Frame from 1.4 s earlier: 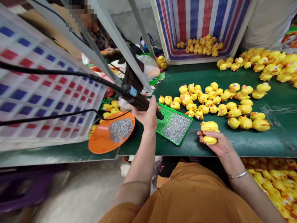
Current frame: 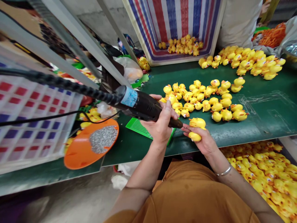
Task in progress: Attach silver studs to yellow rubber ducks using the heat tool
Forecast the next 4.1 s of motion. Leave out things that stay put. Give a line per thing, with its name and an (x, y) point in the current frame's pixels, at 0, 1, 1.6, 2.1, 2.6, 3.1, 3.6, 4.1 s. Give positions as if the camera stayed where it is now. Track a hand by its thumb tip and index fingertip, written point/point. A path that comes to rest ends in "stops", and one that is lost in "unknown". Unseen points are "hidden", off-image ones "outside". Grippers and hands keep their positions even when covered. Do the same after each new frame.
black corded heat tool: (148, 108) (149, 109) (155, 110) (145, 110) (149, 112) (160, 107) (161, 108) (150, 108)
yellow rubber duck: (197, 128) (197, 128) (198, 128) (198, 126) (196, 124) (195, 123) (195, 123) (192, 123)
left hand: (172, 100)/(161, 99) (174, 102)/(163, 100) (176, 105)/(166, 101) (174, 102)/(162, 100) (179, 105)/(166, 101) (185, 103)/(174, 99) (184, 103)/(175, 104) (169, 100)/(160, 98)
right hand: (190, 128)/(187, 125) (190, 126)/(188, 126) (190, 127)/(189, 125) (191, 125)/(192, 124) (190, 123)/(192, 121) (190, 123)/(190, 120) stops

